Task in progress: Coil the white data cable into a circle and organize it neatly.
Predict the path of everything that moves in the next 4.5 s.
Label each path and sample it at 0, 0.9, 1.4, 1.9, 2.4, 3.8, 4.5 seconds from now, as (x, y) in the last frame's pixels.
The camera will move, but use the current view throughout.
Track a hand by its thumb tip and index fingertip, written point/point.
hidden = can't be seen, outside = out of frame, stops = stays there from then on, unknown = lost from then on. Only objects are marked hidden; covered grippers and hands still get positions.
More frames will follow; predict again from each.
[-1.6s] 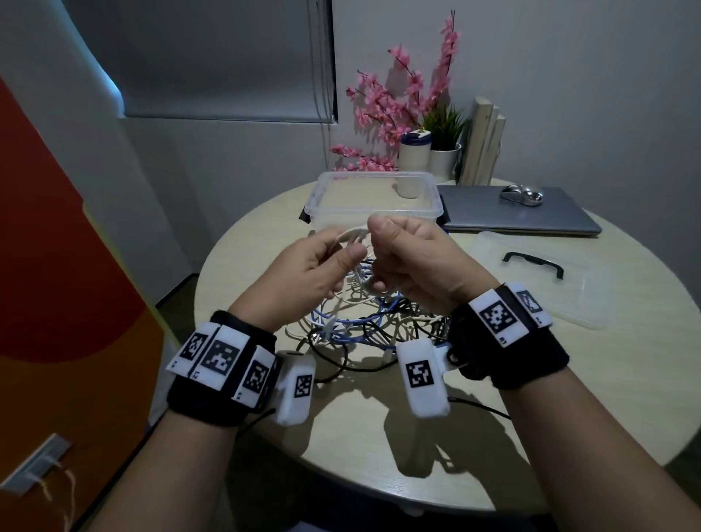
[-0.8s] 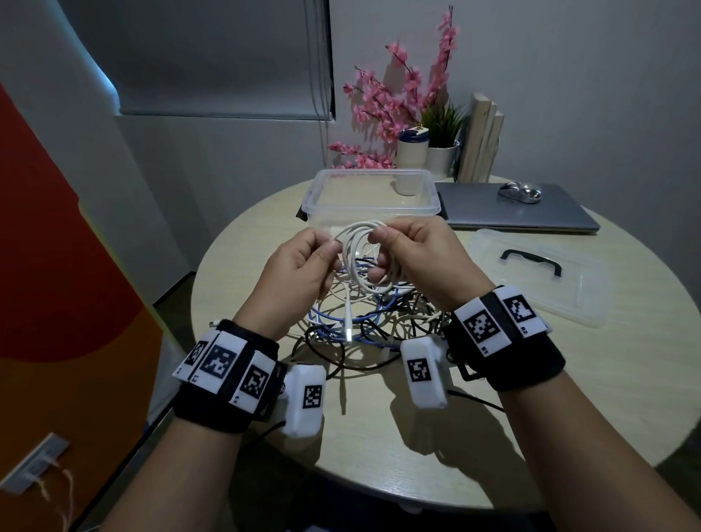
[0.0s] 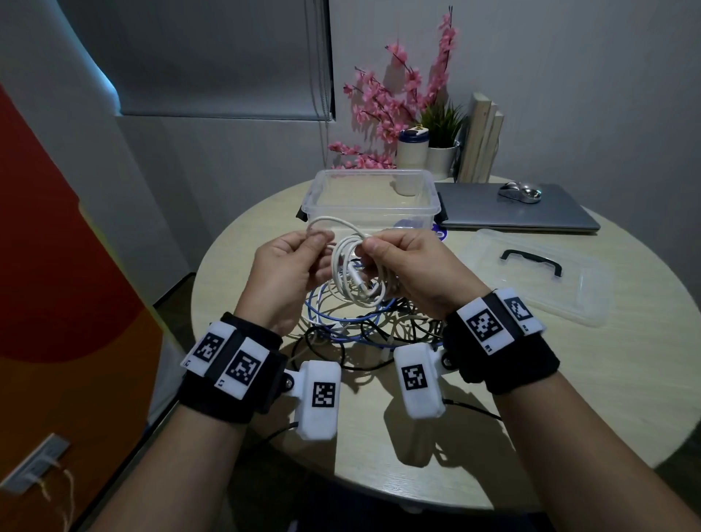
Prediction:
white USB data cable: (357, 267) (367, 245) (353, 260) (360, 243) (377, 248) (353, 270) (357, 264)
left hand: (326, 234)/(337, 236) (375, 285)/(355, 275) (368, 277)/(377, 269) (368, 279)/(371, 274) (342, 299)/(334, 295) (347, 230)/(354, 267) (352, 243)/(360, 264)
right hand: (362, 245)/(350, 253) (380, 223)/(372, 235) (358, 249)/(348, 246) (369, 235)/(360, 230) (385, 223)/(377, 228) (360, 255)/(347, 237) (354, 271)/(339, 261)

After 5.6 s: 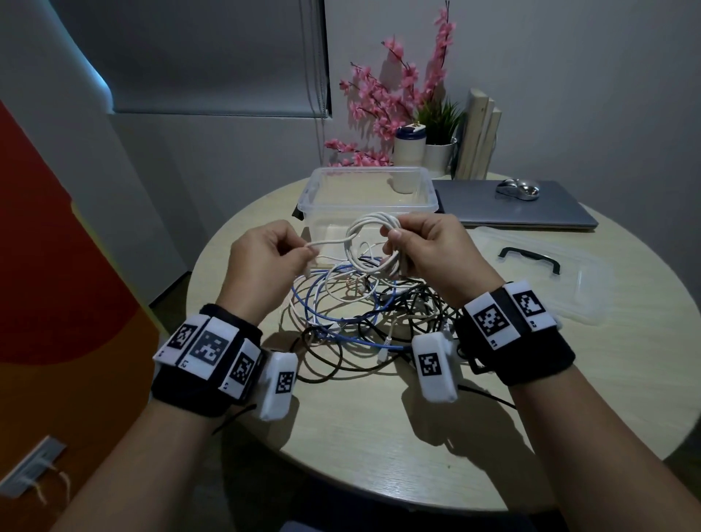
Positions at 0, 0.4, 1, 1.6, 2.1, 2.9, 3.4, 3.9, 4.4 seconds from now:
white USB data cable: (372, 243) (365, 247) (373, 235) (375, 238) (376, 242) (369, 244) (365, 239) (363, 236) (359, 236)
left hand: (316, 248)/(309, 255) (326, 238)/(327, 242) (344, 242)/(355, 232) (368, 251)/(368, 243) (380, 276)/(380, 270) (364, 292)/(355, 290) (369, 272)/(361, 259) (359, 260)/(354, 250) (355, 253)/(352, 238)
right hand: (389, 232)/(378, 235) (378, 240)/(365, 239) (387, 230)/(377, 225) (390, 229)/(379, 227) (390, 230)/(377, 226) (382, 230)/(370, 226) (379, 230)/(368, 229) (378, 230)/(369, 230) (373, 233)/(364, 234)

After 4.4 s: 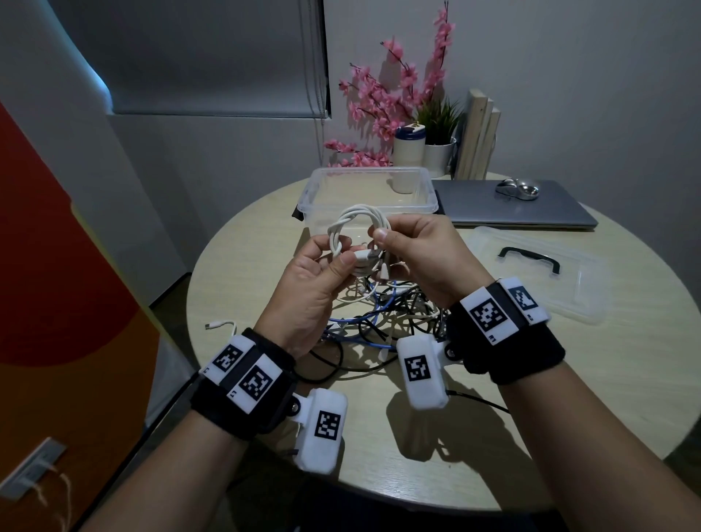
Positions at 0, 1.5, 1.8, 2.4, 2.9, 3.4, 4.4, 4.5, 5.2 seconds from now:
white USB data cable: (359, 236) (356, 277) (354, 276) (345, 263) (349, 275) (336, 265) (364, 257) (365, 254) (360, 264)
left hand: (355, 253)/(352, 238) (355, 261)/(357, 261) (337, 254)/(345, 267) (331, 231)/(342, 245) (334, 252)/(350, 256) (325, 238)/(329, 254) (349, 243)/(366, 250) (353, 243)/(371, 248) (345, 254)/(350, 250)
right hand: (373, 233)/(364, 235) (363, 260)/(353, 262) (359, 249)/(357, 243) (362, 276)/(355, 273) (361, 264)/(362, 250) (356, 255)/(345, 259) (395, 215)/(398, 213) (392, 216)/(402, 212) (373, 237)/(354, 224)

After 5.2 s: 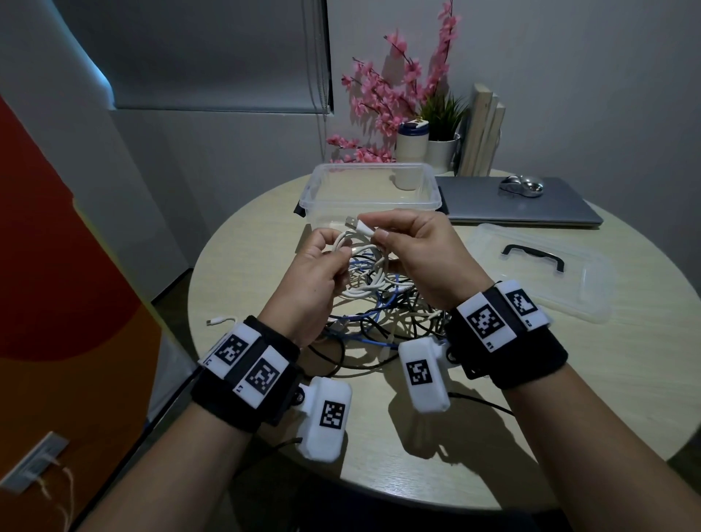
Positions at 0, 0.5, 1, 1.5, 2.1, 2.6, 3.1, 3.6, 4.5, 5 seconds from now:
white USB data cable: (363, 261) (362, 262) (361, 259) (363, 257) (355, 256) (357, 262) (358, 259) (357, 257) (353, 265) (344, 267)
left hand: (347, 251)/(352, 246) (341, 229)/(347, 245) (333, 230)/(342, 244) (341, 233)/(360, 240) (344, 242)/(348, 259) (344, 250)/(346, 266) (322, 257)/(328, 245) (313, 245)/(317, 239) (337, 263)/(339, 260) (337, 264)/(327, 264)
right hand: (375, 233)/(357, 221) (371, 242)/(356, 239) (375, 241)/(353, 240) (368, 241)/(351, 236) (363, 270)/(361, 234) (359, 275)/(360, 257) (375, 246)/(369, 241) (376, 245)/(370, 240) (364, 253)/(355, 255) (353, 261)/(342, 256)

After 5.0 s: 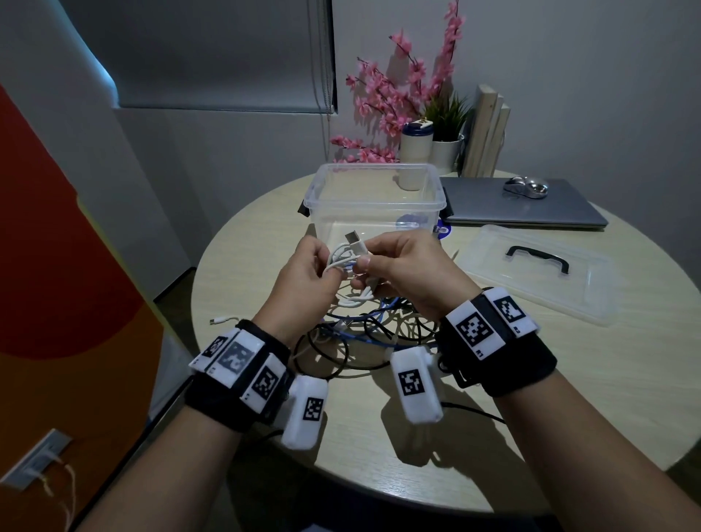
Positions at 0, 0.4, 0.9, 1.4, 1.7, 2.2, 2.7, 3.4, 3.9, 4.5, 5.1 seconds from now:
white USB data cable: (349, 268) (349, 273) (353, 272) (357, 271) (353, 270) (356, 269) (359, 273) (361, 276) (359, 277) (355, 274) (355, 270)
left hand: (342, 264)/(332, 264) (339, 252)/(346, 249) (346, 254)/(351, 255) (343, 251)/(356, 260) (341, 253)/(357, 260) (343, 257)/(359, 267) (351, 269)/(357, 260) (356, 272)/(361, 266) (349, 266)/(358, 263) (347, 262)/(354, 261) (349, 269)/(344, 255)
right hand: (358, 261)/(348, 257) (364, 260)/(353, 250) (355, 250)/(352, 255) (355, 256)/(355, 259) (355, 255)/(350, 250) (359, 246)/(351, 246) (361, 253)/(351, 246) (357, 247)/(353, 250) (356, 256)/(353, 249) (354, 248)/(349, 244) (353, 235)/(351, 240)

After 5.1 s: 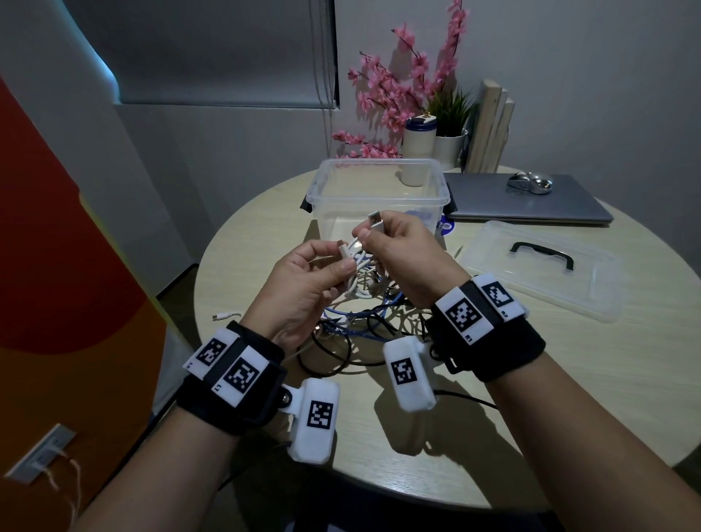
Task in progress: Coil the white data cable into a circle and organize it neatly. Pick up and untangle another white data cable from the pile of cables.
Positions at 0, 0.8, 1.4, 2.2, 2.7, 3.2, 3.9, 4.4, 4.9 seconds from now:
white USB data cable: (358, 265) (358, 268) (355, 262) (340, 273) (277, 302) (219, 330) (261, 326) (272, 323) (272, 323)
thin white data cable: hidden hidden hidden hidden (268, 366) (276, 365) (308, 191) (300, 218) (294, 222)
tangle of blue, black and white cables: (371, 318) (371, 318) (371, 318) (371, 318) (371, 318) (371, 318) (331, 309) (340, 307) (360, 307)
left hand: (352, 265)/(348, 250) (325, 238)/(327, 238) (340, 251)/(359, 234) (323, 258)/(337, 245) (269, 300)/(269, 284) (221, 327)/(212, 315) (256, 324)/(252, 328) (294, 233)/(300, 223) (244, 199)/(261, 199)
right hand: (356, 230)/(355, 236) (358, 225)/(363, 235) (365, 234)/(349, 236) (350, 252)/(343, 262) (296, 277)/(298, 287) (291, 351)/(300, 355) (320, 197)/(315, 206) (319, 221)/(315, 226) (325, 259)/(334, 272)

